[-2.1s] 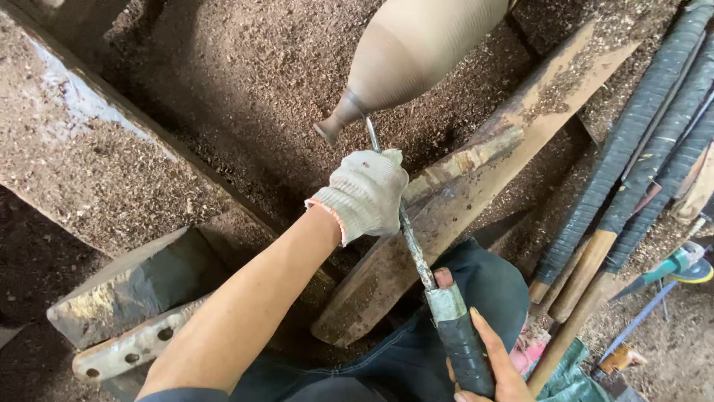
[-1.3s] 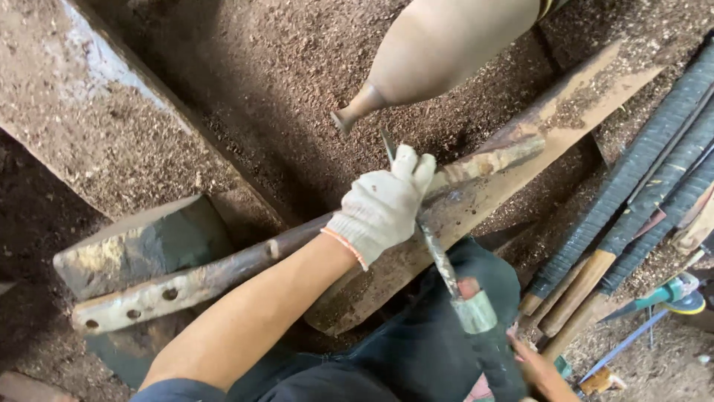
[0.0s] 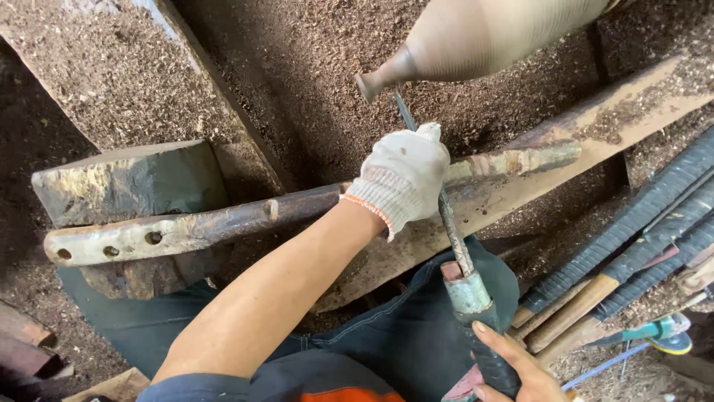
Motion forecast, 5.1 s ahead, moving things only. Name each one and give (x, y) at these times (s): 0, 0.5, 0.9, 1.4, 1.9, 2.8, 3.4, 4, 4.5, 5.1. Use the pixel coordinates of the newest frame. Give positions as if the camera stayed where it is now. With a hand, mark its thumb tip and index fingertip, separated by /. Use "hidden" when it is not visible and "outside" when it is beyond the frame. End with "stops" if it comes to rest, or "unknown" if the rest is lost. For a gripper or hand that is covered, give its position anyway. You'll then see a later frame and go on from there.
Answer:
long turning chisel with black taped handle: (464, 264) (463, 261) (465, 260) (458, 263) (445, 271) (458, 262) (470, 258) (460, 262) (447, 266) (450, 267)
left hand: (420, 189)/(420, 166) (420, 193)/(418, 173) (420, 192)/(417, 171) (421, 191)/(422, 170) (417, 195)/(421, 162) (421, 192)/(419, 156) (420, 190)/(415, 159) (420, 192)/(418, 173) (415, 196)/(417, 171) (414, 202)/(417, 175)
right hand: (478, 387)/(478, 328) (484, 382)/(476, 325) (486, 381)/(477, 319) (468, 389)/(469, 333) outside/(448, 346) (471, 387)/(464, 333) (494, 379)/(478, 320) (473, 386)/(468, 333) (446, 401)/(451, 345) (453, 396)/(457, 342)

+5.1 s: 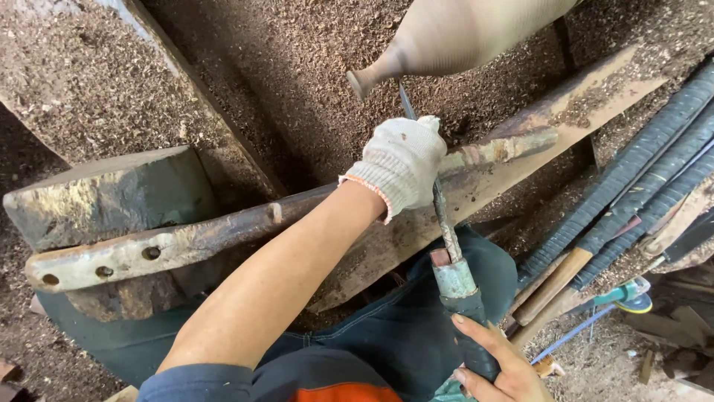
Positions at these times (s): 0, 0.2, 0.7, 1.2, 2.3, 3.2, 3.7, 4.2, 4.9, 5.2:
long turning chisel with black taped handle: (453, 250) (457, 248) (465, 245) (471, 242) (454, 251) (449, 257) (442, 262) (437, 269) (452, 255) (453, 253)
right hand: (461, 371)/(460, 320) (466, 367)/(463, 319) (484, 359)/(471, 312) (493, 348)/(479, 306) (463, 375)/(459, 324) (455, 385)/(452, 334) (437, 396)/(440, 342) outside/(430, 352) (453, 379)/(450, 328) (458, 370)/(448, 317)

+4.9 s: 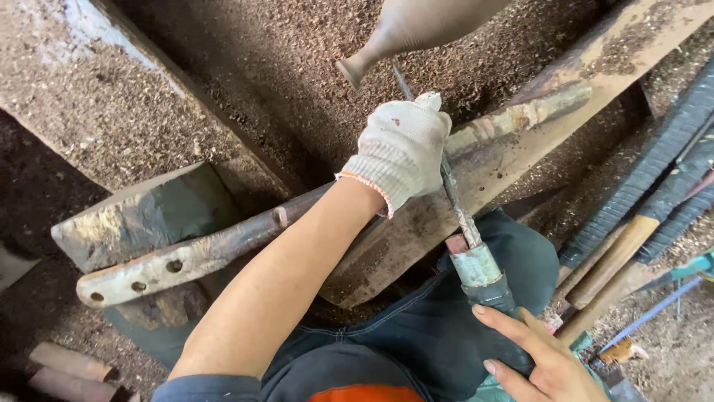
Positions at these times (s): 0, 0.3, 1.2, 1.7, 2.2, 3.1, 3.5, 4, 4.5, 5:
long turning chisel with black taped handle: (473, 237) (474, 235) (488, 223) (486, 225) (480, 228) (480, 231) (478, 235) (483, 226) (494, 219) (502, 214)
left hand: (429, 160)/(431, 142) (425, 163)/(423, 140) (423, 156)/(419, 138) (429, 164)/(418, 143) (427, 167)/(419, 143) (431, 166)/(424, 145) (429, 166)/(425, 145) (429, 164)/(416, 139) stops
right hand: (492, 366)/(482, 313) (497, 356)/(480, 302) (536, 337)/(513, 294) (529, 342)/(505, 292) (521, 348)/(501, 300) (514, 354)/(500, 305) (508, 358)/(496, 306) (524, 344)/(505, 296) (547, 338)/(521, 290) (569, 333)/(537, 286)

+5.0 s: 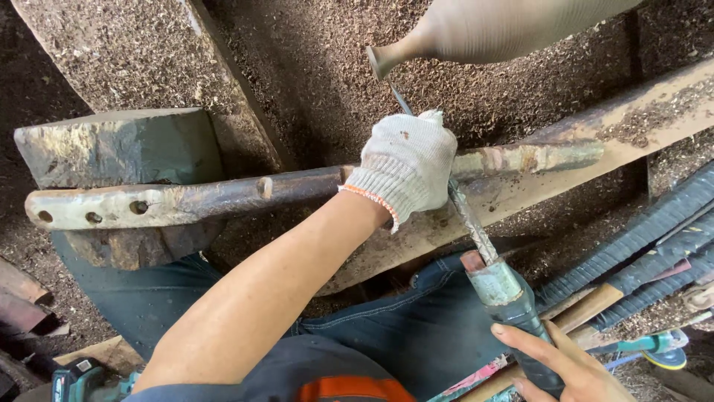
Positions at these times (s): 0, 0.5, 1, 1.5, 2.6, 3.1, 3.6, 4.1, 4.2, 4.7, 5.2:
long turning chisel with black taped handle: (488, 252) (490, 248) (481, 252) (471, 256) (458, 268) (460, 257) (471, 252) (480, 247) (482, 247) (485, 247) (479, 247)
right hand: (519, 384)/(501, 332) (524, 379)/(505, 328) (501, 379)/(490, 330) (482, 387)/(478, 337) outside/(456, 354) (465, 386)/(459, 336) (485, 378)/(473, 325) (508, 379)/(488, 324) (512, 379)/(491, 325) (525, 382)/(501, 332) (509, 377)/(492, 330)

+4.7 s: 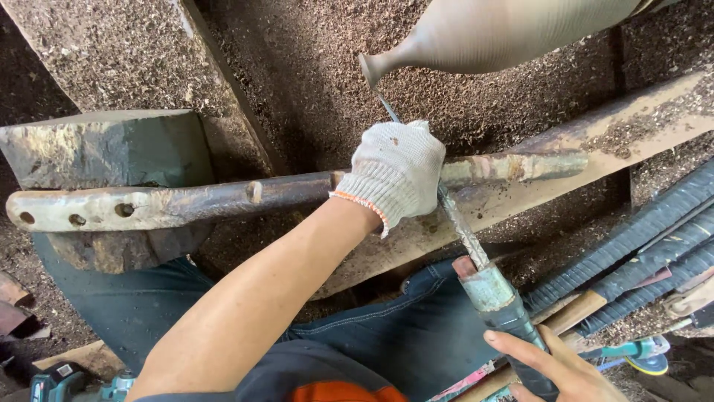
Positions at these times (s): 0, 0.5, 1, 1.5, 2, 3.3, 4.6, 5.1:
long turning chisel with black taped handle: (479, 257) (472, 257) (468, 261) (460, 265) (465, 264) (452, 269) (435, 295) (444, 281)
long wooden tool rest bar with three holes: (302, 189) (302, 189) (302, 189) (302, 189) (302, 189) (302, 189) (282, 194) (302, 197)
left hand: (423, 189)/(417, 171) (423, 192)/(418, 171) (426, 193)/(419, 169) (425, 196)/(422, 173) (423, 193)/(420, 173) (420, 200)/(421, 169) (446, 185)/(448, 157) (430, 198)/(433, 166)
right hand: (514, 389)/(492, 340) (499, 384)/(483, 338) (485, 386)/(475, 342) (467, 392)/(464, 344) (480, 396)/(471, 343) outside/(456, 356) outside/(417, 390) outside/(432, 370)

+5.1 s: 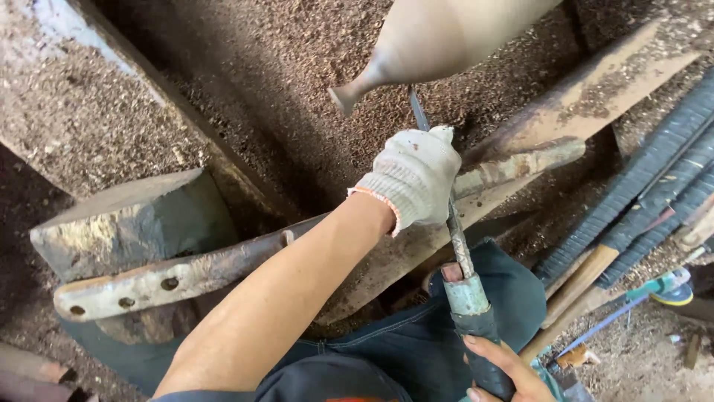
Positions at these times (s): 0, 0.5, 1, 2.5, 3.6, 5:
long turning chisel with black taped handle: (465, 265) (472, 259) (469, 263) (473, 256) (461, 269) (497, 262)
left hand: (437, 196)/(433, 166) (435, 206)/(426, 179) (434, 198)/(435, 176) (436, 200)/(428, 174) (442, 202)/(441, 183) (467, 183)/(458, 164)
right hand: (471, 391)/(471, 344) (489, 373)/(483, 332) (479, 390)/(475, 343) (487, 378)/(483, 333) (451, 393)/(455, 347) (520, 387)/(511, 339)

